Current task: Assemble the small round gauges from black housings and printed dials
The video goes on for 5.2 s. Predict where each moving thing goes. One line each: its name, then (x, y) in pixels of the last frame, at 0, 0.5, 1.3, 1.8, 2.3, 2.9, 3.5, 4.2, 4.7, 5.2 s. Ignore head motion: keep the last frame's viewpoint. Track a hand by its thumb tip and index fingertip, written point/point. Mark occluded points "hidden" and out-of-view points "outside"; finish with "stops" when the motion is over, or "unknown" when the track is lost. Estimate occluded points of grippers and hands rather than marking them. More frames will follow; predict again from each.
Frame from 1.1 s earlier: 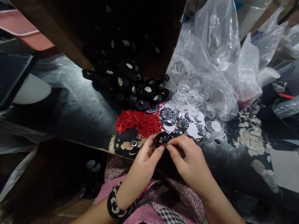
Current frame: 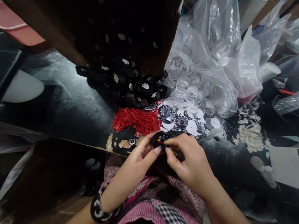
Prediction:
black round gauge housing: (161, 141) (165, 140) (165, 143) (166, 145) hidden hidden hidden hidden hidden hidden
black round gauge housing: hidden hidden hidden hidden hidden (151, 126) (155, 147) (159, 147) (163, 141) (162, 147)
printed black dial: hidden hidden hidden hidden hidden hidden (185, 118) (183, 129) (166, 141) (163, 147)
left hand: (163, 146)/(164, 133) (163, 141)/(164, 132) (168, 143)/(169, 130) (172, 151)/(174, 138) (77, 149)/(82, 137) (146, 123)/(143, 104) (151, 141)/(158, 136) (149, 136)/(161, 133) (160, 141)/(163, 131) (165, 151)/(166, 138)
right hand: (169, 147)/(167, 151) (174, 135)/(173, 138) (171, 138)/(164, 133) (174, 132)/(174, 145) (160, 144)/(160, 153) (156, 152)/(160, 130) (186, 123)/(186, 118) (190, 127)/(187, 124) (171, 136)/(167, 134) (170, 146)/(170, 141)

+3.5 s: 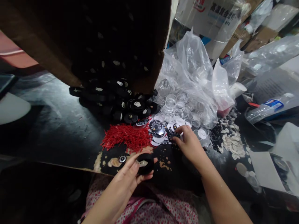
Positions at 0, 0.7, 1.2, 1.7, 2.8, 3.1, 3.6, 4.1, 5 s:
black round gauge housing: (144, 164) (148, 164) (153, 156) (152, 163) (134, 155) (149, 154) (147, 160) (149, 158) (135, 156)
printed black dial: (173, 132) (171, 143) (155, 156) (152, 163) (134, 156) (150, 155) hidden hidden (135, 156)
red gauge needle: hidden hidden hidden hidden (154, 154) (151, 158) (151, 158) (150, 158) (135, 156)
left hand: (140, 158)/(148, 152) (138, 153)/(150, 149) (149, 157)/(152, 147) (155, 166)/(156, 153) (134, 155)/(139, 144) (150, 158)/(151, 148) (150, 165)/(150, 155) (147, 162)/(149, 149) (127, 155)/(136, 148)
right hand: (174, 137)/(174, 132) (177, 141)/(174, 138) (160, 151)/(156, 150) (159, 161)/(159, 156) (157, 155)/(157, 159) (156, 159)/(154, 164) (156, 163)/(157, 173) (154, 160)/(152, 163) (162, 156)/(156, 149)

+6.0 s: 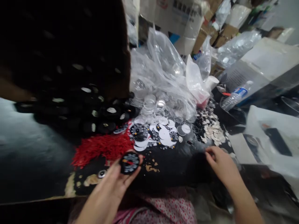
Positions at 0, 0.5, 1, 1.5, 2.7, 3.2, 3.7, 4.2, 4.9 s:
black round gauge housing: (129, 163) (119, 156) (128, 150) (129, 153) (124, 165) (128, 167) (133, 171) hidden hidden
printed black dial: (130, 163) (120, 156) (128, 151) (130, 153) (125, 165) hidden hidden hidden hidden
red gauge needle: (130, 163) (119, 156) (128, 151) hidden hidden hidden hidden hidden hidden
clear round gauge cover: hidden hidden hidden hidden hidden (127, 167) (133, 172) hidden hidden
left hand: (121, 162)/(132, 155) (109, 154)/(118, 145) (114, 153)/(119, 145) (123, 159)/(129, 146) (124, 162)/(129, 155) (132, 165)/(134, 152) (141, 169)/(143, 153) outside/(24, 207) (101, 158)/(103, 145)
right hand: (205, 153)/(204, 154) (149, 142)/(155, 122) (153, 129)/(151, 127) (135, 86)/(137, 81) (159, 126)/(153, 122) (136, 165)/(124, 155) (138, 151)/(140, 165) (119, 175)/(118, 184) (126, 168)/(123, 152)

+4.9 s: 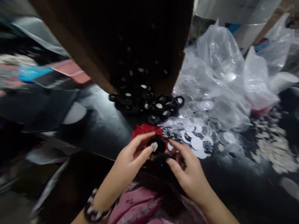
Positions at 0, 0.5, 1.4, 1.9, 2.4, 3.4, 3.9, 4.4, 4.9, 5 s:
black round gauge housing: (156, 146) (164, 163) (169, 157) (169, 168) (157, 157) (168, 154) (167, 159) (171, 156) (174, 158) (175, 156)
printed black dial: hidden (197, 140) (172, 159) (169, 170) (157, 157) (169, 154) (170, 155) (172, 156) (174, 158) (175, 156)
red gauge needle: hidden hidden hidden hidden hidden (169, 159) (171, 159) (172, 159) (174, 158) (175, 156)
left hand: (151, 143)/(152, 133) (163, 158)/(167, 152) (167, 159)/(170, 147) (170, 171)/(172, 158) (157, 157)/(157, 150) (170, 158)/(170, 147) (169, 166)/(169, 155) (173, 163)/(172, 149) (170, 156)/(173, 150) (169, 154)/(174, 150)
right hand: (169, 159)/(166, 144) (200, 144)/(197, 138) (175, 154)/(178, 156) (177, 167)/(176, 161) (177, 146)/(178, 148) (175, 159)/(173, 162) (174, 164)/(176, 172) (175, 160)/(173, 160) (188, 148)/(185, 146) (203, 138)/(201, 127)

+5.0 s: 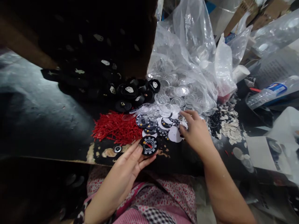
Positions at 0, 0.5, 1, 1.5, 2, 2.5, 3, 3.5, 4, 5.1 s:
black round gauge housing: (149, 146) (144, 150) (145, 154) hidden hidden hidden hidden hidden hidden hidden
black round gauge housing: hidden hidden hidden hidden (78, 101) (133, 151) (139, 154) (137, 146) (147, 150) (137, 165)
printed black dial: hidden hidden hidden hidden hidden hidden (175, 137) (152, 152) (151, 152) (138, 167)
left hand: (142, 144)/(149, 139) (146, 146)/(150, 137) (154, 155)/(156, 141) (35, 170)/(42, 158) (70, 103)/(69, 94) (126, 148)/(137, 144) (131, 149)/(143, 143) (129, 142)/(141, 135) (145, 154)/(147, 141) (139, 168)/(140, 155)
right hand: (179, 125)/(177, 115) (154, 149)/(144, 137) (151, 137)/(153, 153) (142, 149)/(141, 156) (145, 147)/(143, 153) (149, 163)/(138, 150) (177, 138)/(177, 132) (156, 151)/(156, 145) (155, 146)/(157, 146) (147, 163)/(141, 155)

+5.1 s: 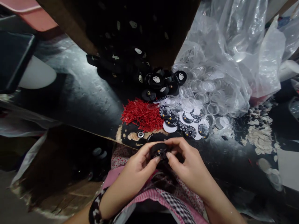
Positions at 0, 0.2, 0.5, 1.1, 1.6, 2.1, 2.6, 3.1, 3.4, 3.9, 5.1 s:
black round gauge housing: (159, 151) (145, 138) (135, 130) (148, 130) (164, 136) (164, 137) (167, 137) (167, 133) (167, 138) (168, 144) hidden
printed black dial: (160, 154) (145, 138) (136, 130) (149, 129) (157, 133) (164, 137) (165, 135) (167, 133) hidden hidden hidden
red gauge needle: hidden hidden hidden (159, 140) (167, 141) (165, 138) (166, 136) (167, 133) hidden hidden hidden
clear round gauge cover: hidden hidden hidden hidden hidden hidden hidden (208, 108) (168, 139) (169, 145) hidden
left hand: (161, 155)/(162, 143) (145, 137)/(146, 130) (135, 131)/(138, 123) (151, 132)/(148, 119) (166, 142)/(166, 134) (165, 140)/(166, 131) (166, 140)/(167, 131) (160, 130)/(167, 128) (170, 136)/(172, 125) (174, 144)/(176, 132) (85, 50)/(81, 48)
right hand: (169, 152)/(164, 143) (166, 132)/(162, 130) (162, 130)/(163, 131) (167, 141)/(165, 144) (172, 141)/(171, 148) (173, 143)/(172, 149) (174, 139)/(172, 143) (201, 109)/(199, 107) (176, 137)/(167, 127) (178, 126)/(175, 139) unknown

